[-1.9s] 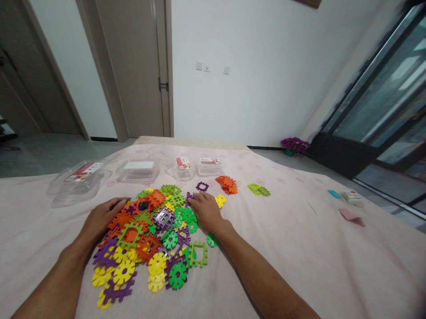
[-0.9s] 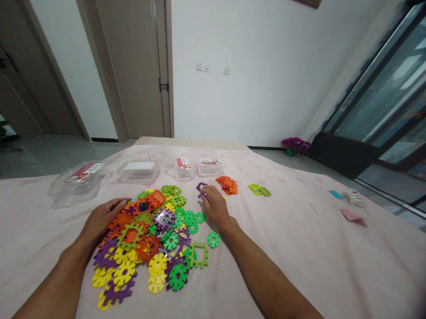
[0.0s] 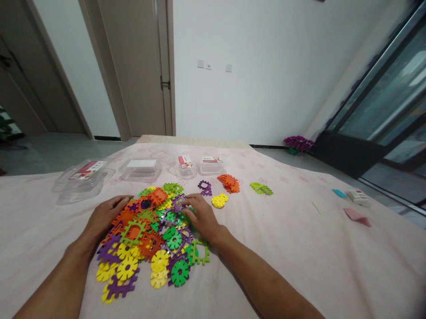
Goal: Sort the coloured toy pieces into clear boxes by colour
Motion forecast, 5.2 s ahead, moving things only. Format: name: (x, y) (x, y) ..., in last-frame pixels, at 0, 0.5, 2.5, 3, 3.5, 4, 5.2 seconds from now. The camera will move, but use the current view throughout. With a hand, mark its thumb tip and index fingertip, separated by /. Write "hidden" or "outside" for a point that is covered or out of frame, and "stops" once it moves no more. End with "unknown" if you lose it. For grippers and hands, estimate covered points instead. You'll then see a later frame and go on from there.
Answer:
purple square toy piece: (180, 204) (200, 188) hidden hidden hidden hidden hidden
lime green square toy piece: (179, 199) (179, 199) (179, 199) (182, 200) (183, 201) (183, 202) (257, 186)
right hand: (183, 209)/(182, 206) (198, 197)/(195, 194) (194, 201)/(191, 197) (189, 208)/(185, 199) (187, 204)/(186, 194) (185, 205)/(185, 200) (228, 182)/(225, 180)

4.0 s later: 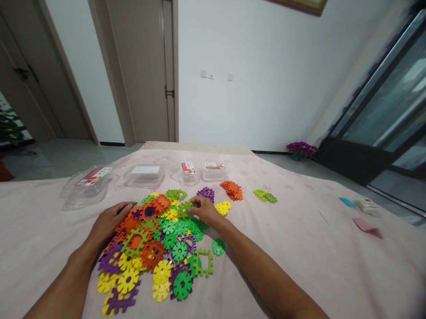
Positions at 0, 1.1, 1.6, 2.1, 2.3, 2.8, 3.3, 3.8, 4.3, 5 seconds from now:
lime green square toy piece: (186, 210) (261, 194) stops
green gear toy piece: (194, 223) (194, 223) (194, 223) (199, 221) (208, 212) (251, 213) stops
pair of green gear toy pieces: hidden (201, 230) (201, 230) (201, 230) (201, 230) (201, 230) (201, 230) (200, 230) (200, 231) (239, 204)
right hand: (188, 213)/(188, 207) (231, 190)/(228, 187) (197, 230)/(195, 219) (202, 223)/(202, 218) (212, 213)/(211, 210) (252, 209)/(249, 204) (232, 214)/(226, 207) (207, 235)/(201, 222) (204, 243)/(197, 233) (242, 209)/(240, 204)

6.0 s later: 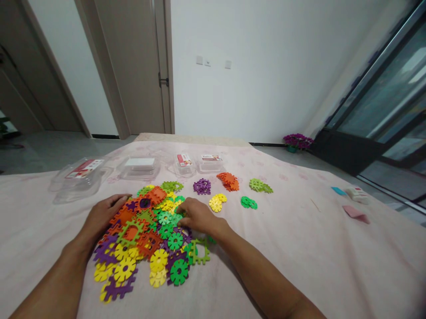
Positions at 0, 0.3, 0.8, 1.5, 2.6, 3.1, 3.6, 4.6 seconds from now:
green gear toy piece: (177, 219) (179, 215) (212, 191) (249, 202) (249, 202) (249, 202) (249, 202) hidden
green gear toy piece: (180, 199) (180, 199) (180, 199) (180, 199) (188, 203) (188, 201) (182, 212) (245, 204)
right hand: (178, 227)/(179, 215) (180, 225)/(182, 214) (213, 194)/(215, 194) (214, 193)/(210, 194) (187, 209)/(186, 203) (186, 202)/(185, 199) (185, 217)/(183, 210) (240, 194)/(237, 193)

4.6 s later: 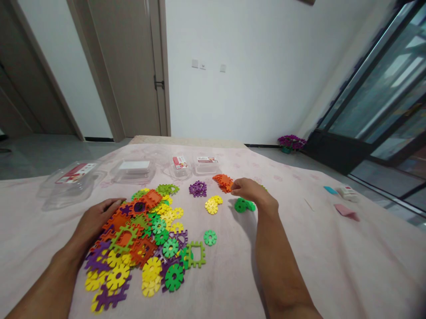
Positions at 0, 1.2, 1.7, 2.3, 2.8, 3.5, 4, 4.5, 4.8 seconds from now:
yellow gear toy piece: (174, 214) (169, 215) (170, 209) (207, 209) stops
purple square toy piece: (179, 238) (179, 238) (179, 238) (179, 238) (178, 239) (178, 224) (202, 188) (198, 190) (195, 191)
right hand: (235, 196)/(232, 194) (167, 226)/(172, 213) (173, 216)/(174, 207) (200, 209)/(196, 203) (180, 246)/(178, 232) (184, 217)/(181, 213) (207, 185)/(208, 180) (190, 201)/(186, 197) (178, 254)/(166, 247)

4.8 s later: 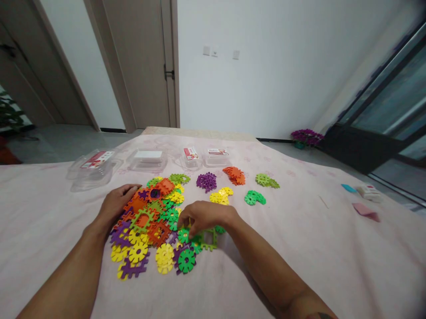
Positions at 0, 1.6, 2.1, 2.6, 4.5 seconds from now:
lime green square toy piece: (208, 238) (210, 238) (241, 177) (261, 181) (262, 181)
green gear toy piece: (184, 235) (251, 200) (251, 200) (251, 200) hidden
right hand: (191, 238)/(180, 231) (210, 236)/(205, 229) (241, 179)/(242, 179) (258, 178)/(257, 174) (224, 201)/(222, 196)

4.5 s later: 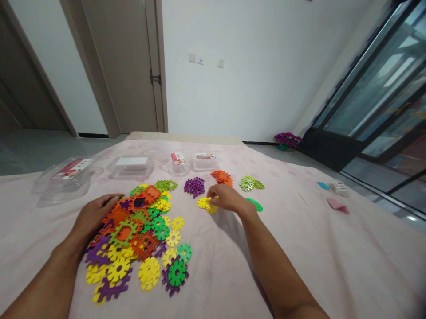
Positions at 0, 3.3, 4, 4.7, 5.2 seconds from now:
green gear toy piece: (176, 273) (182, 236) (182, 234) (181, 216) (204, 190)
purple square toy piece: (174, 277) (174, 238) (173, 237) (173, 218) (197, 190)
left hand: (120, 198)/(122, 197) (105, 201)/(99, 188) unknown
right hand: (212, 205)/(209, 200) (179, 243)/(176, 230) (179, 240)/(176, 227) (178, 212)/(179, 211) (202, 188)/(206, 191)

